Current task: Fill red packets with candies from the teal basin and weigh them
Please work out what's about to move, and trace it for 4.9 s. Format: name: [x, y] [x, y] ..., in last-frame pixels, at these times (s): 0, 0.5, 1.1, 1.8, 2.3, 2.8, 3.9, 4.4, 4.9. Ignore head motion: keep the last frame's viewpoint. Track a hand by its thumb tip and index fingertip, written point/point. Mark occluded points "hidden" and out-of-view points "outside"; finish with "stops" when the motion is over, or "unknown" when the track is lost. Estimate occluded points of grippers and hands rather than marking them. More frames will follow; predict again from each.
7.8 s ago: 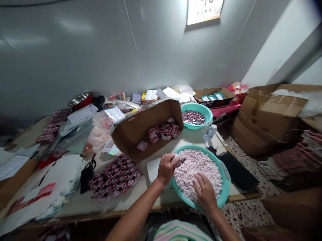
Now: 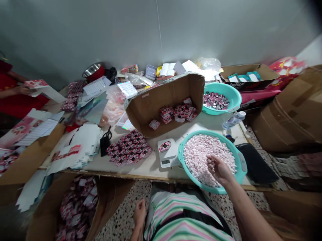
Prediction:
left hand: [143, 201]/[144, 203] [139, 214]/[142, 216] [135, 233]/[139, 234] [135, 202]/[137, 204] [141, 195]/[141, 197] [138, 215]/[140, 216] [157, 142]/[158, 142] [163, 144]/[162, 142] [163, 143]/[163, 141]
right hand: [210, 156]/[208, 157] [171, 145]/[170, 146] [162, 148]/[162, 148] [233, 129]/[229, 137] [250, 149]/[246, 152] [212, 153]/[211, 152] [242, 180]/[242, 175] unknown

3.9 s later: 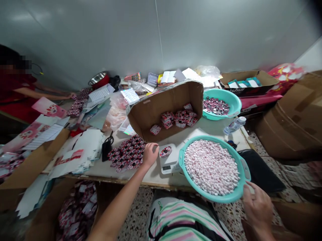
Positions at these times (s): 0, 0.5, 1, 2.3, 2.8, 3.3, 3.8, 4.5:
left hand: [158, 147]/[159, 147] [163, 149]/[163, 146] [164, 148]/[163, 146] [150, 178]/[151, 176] [144, 185]/[146, 183] [147, 173]/[148, 171] [158, 155]/[158, 153] [156, 156]/[157, 154]

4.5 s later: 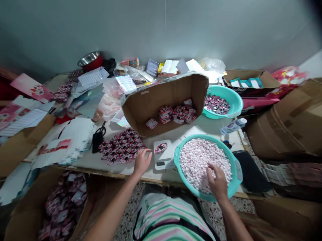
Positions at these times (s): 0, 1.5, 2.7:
left hand: [151, 152]/[152, 151] [141, 175]/[141, 172] [145, 169]/[145, 167]
right hand: [208, 169]/[208, 164] [163, 146]/[163, 146] [203, 155]/[202, 151]

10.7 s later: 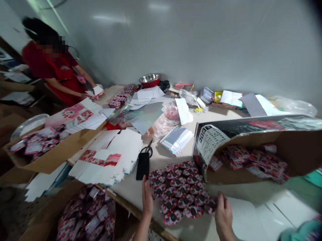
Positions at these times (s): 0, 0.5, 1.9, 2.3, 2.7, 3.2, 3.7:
red packet with white label: [215, 163] [215, 163] [215, 163] [215, 163] [221, 162] [230, 160] outside
cluster of filled red packets: [181, 191] [182, 186] [180, 185] [179, 180] stops
left hand: [145, 185]/[145, 177] [150, 182]/[151, 174] [174, 210]/[179, 210] [209, 213]/[207, 211] [240, 179]/[235, 165] [248, 168]/[233, 159] outside
right hand: [220, 196]/[217, 194] [220, 195]/[213, 190] [234, 207]/[228, 199] outside outside outside outside

